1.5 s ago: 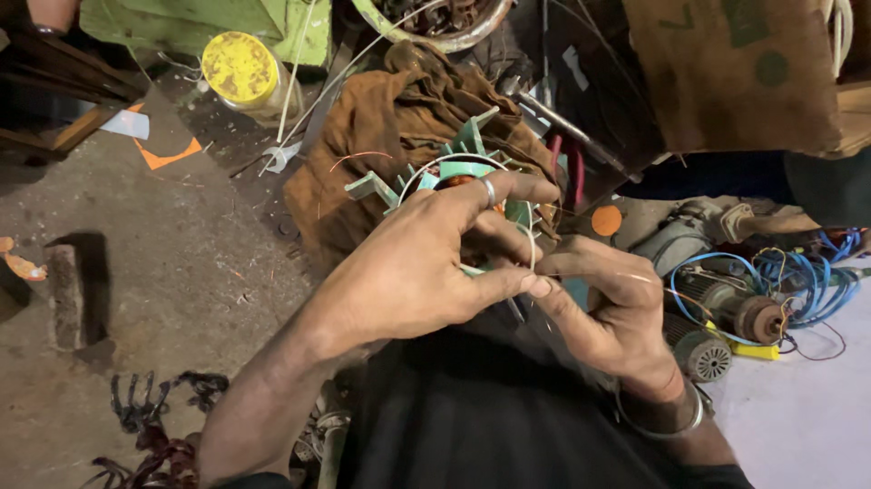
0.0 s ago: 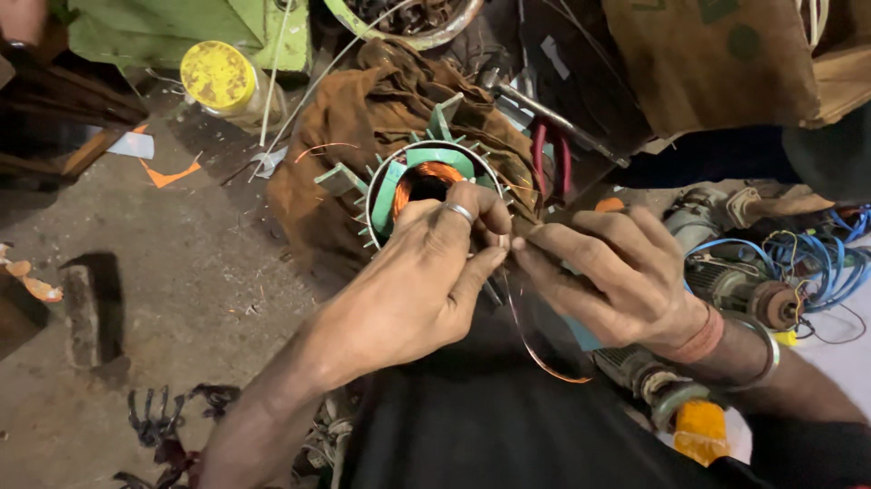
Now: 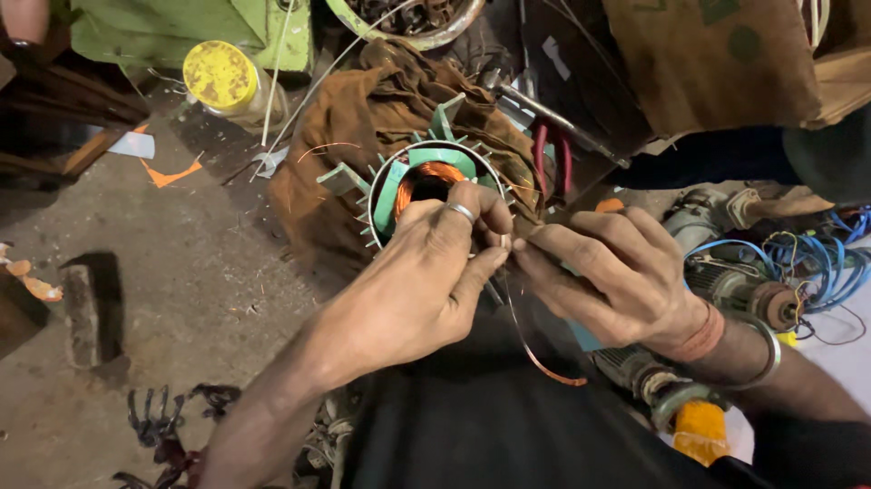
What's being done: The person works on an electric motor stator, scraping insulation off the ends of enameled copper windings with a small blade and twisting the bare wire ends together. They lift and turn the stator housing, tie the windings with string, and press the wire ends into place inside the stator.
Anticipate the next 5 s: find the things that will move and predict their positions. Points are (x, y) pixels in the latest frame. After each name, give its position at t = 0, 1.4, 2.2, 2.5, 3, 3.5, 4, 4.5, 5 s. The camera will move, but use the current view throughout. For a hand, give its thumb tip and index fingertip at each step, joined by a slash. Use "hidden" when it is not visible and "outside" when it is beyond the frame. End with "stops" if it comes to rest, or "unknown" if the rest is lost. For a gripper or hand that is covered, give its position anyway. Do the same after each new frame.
copper wire ends: (514, 292) (527, 259) (530, 255) (533, 254) (517, 238) (523, 261) (519, 248) (521, 269) (523, 255)
right hand: (527, 257)/(519, 244) (547, 264)/(544, 252) (567, 291)/(559, 286) (634, 332)/(638, 298) (535, 258)/(524, 236) (565, 274)/(556, 258) (536, 271)/(528, 254) (595, 425)/(592, 426) (545, 214)/(541, 192)

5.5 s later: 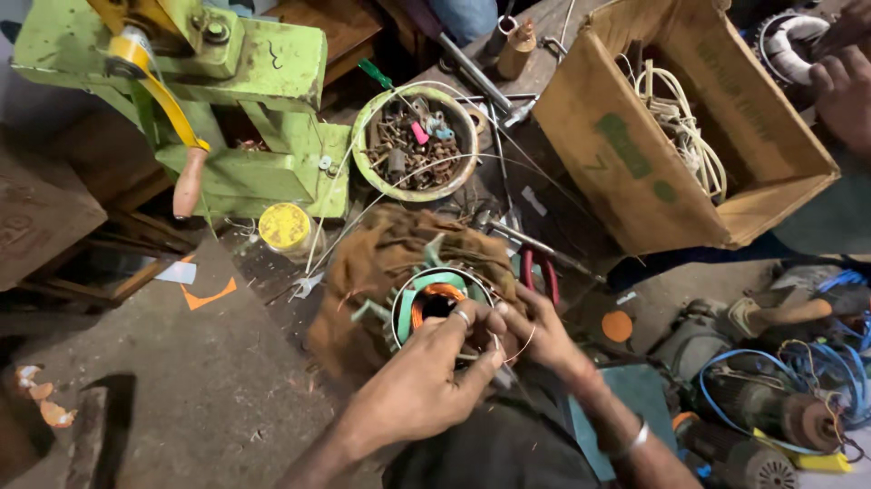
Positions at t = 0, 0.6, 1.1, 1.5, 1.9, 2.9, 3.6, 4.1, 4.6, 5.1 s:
copper wire ends: (514, 353) (517, 336) (523, 338) (518, 345) (524, 348) (522, 351) (519, 350) (520, 361) (531, 358) (521, 355)
left hand: (502, 351)/(499, 329) (501, 339)/(491, 319) (506, 346)/(485, 321) (506, 350)/(482, 327) stops
right hand: (499, 306)/(486, 285) (562, 359)/(536, 340) (552, 356)/(539, 362) (574, 361)/(533, 342) (539, 359)/(540, 357) (561, 358)/(549, 342) (565, 360)/(533, 344) (584, 403)/(567, 376) (551, 380)/(541, 359) (540, 367)/(533, 354)

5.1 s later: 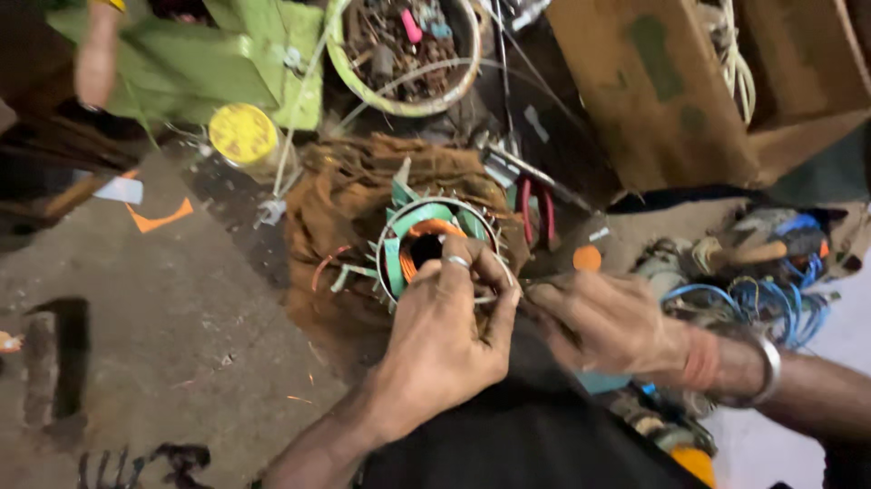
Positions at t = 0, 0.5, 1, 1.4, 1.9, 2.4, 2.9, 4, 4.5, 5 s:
left hand: (517, 293)/(488, 269) (510, 290)/(485, 271) (512, 293)/(486, 275) (519, 291)/(491, 277) (518, 296)/(491, 282) (516, 297)/(490, 281) (515, 297)/(487, 281) (510, 291)/(479, 284) (512, 294)/(485, 283) (503, 300)/(474, 289)
right hand: (542, 307)/(537, 293) (558, 306)/(542, 287) (579, 313)/(564, 285) (539, 306)/(534, 306) (547, 309)/(544, 302) (566, 307)/(552, 288) (627, 304)/(578, 325) (490, 255)/(489, 251) (488, 222)/(503, 210) (571, 363)/(561, 343)

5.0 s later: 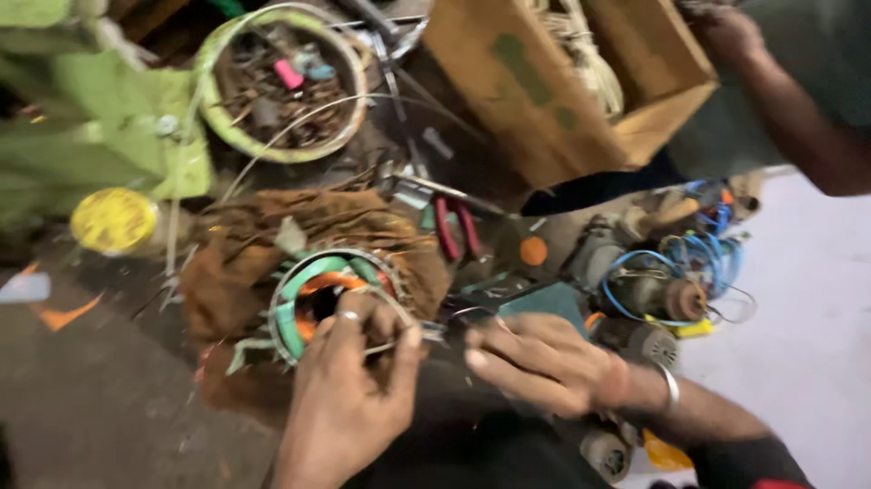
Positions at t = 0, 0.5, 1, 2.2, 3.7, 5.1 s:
copper wire ends: (442, 327) (425, 331) (441, 325) (445, 324) (437, 329) (445, 333)
right hand: (494, 374)/(478, 359) (444, 344)/(435, 324) (500, 333)/(471, 311) (473, 337)/(467, 347) (509, 333)/(503, 312) (496, 361)/(477, 339)

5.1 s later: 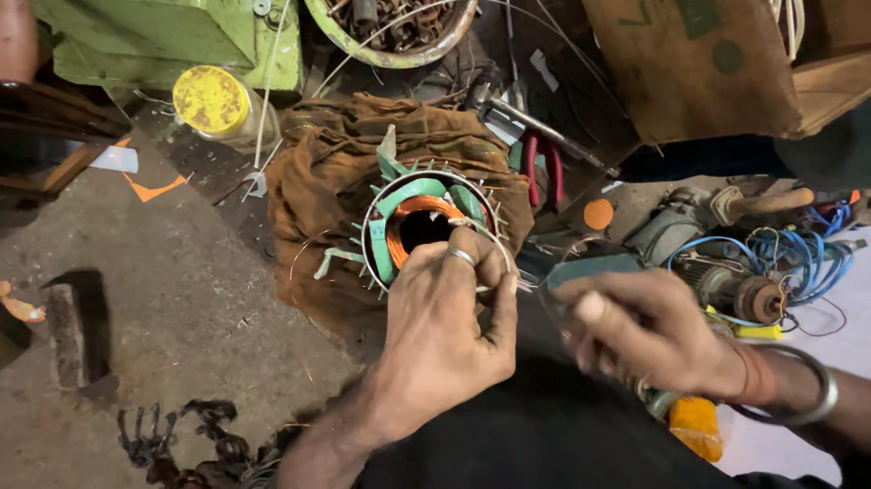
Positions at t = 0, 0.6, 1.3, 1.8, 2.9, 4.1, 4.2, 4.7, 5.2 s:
right hand: (576, 324)/(559, 297) (565, 322)/(553, 296) (581, 298)/(575, 280) (571, 292)/(564, 304) (558, 312)/(550, 297) (560, 299)/(547, 280) (562, 306)/(548, 293) (573, 299)/(558, 278) (573, 296)/(578, 277)

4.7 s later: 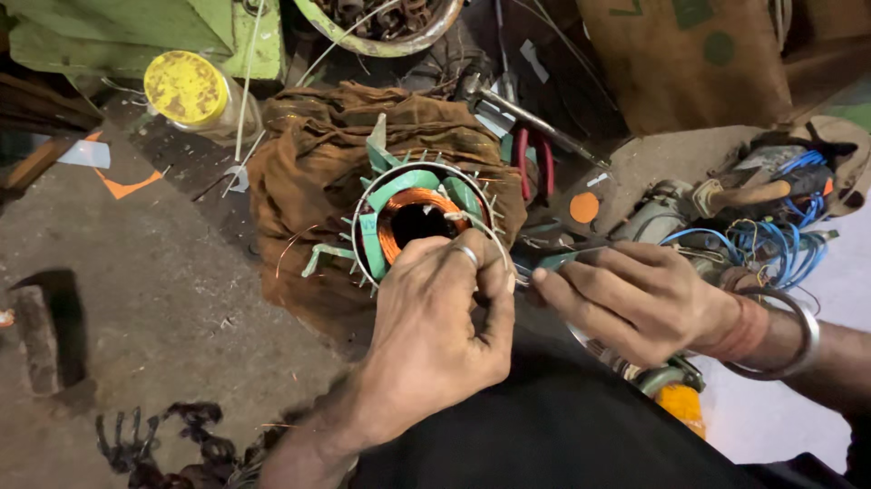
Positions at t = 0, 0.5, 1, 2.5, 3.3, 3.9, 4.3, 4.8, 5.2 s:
copper wire ends: (528, 278) (533, 279) (529, 280) (530, 281) (539, 268) (536, 234) (538, 236) (533, 250) (518, 253)
metal scissors: hidden hidden hidden hidden hidden (577, 101) (616, 339) (554, 307) (550, 290)
left hand: (507, 281)/(490, 282) (507, 279)/(487, 281) (505, 276)/(487, 280) (506, 282)/(487, 288) (513, 280)/(501, 263) (512, 255)/(504, 235) (508, 262)/(508, 240) (511, 265)/(508, 247) (516, 266)/(511, 253)
right hand: (567, 294)/(553, 273) (568, 290)/(573, 271) (563, 306)/(557, 284) (597, 315)/(573, 292) (594, 123)/(600, 103) (575, 109)/(570, 100) (640, 367)/(587, 336) (572, 351)/(529, 300) (563, 309)/(546, 300)

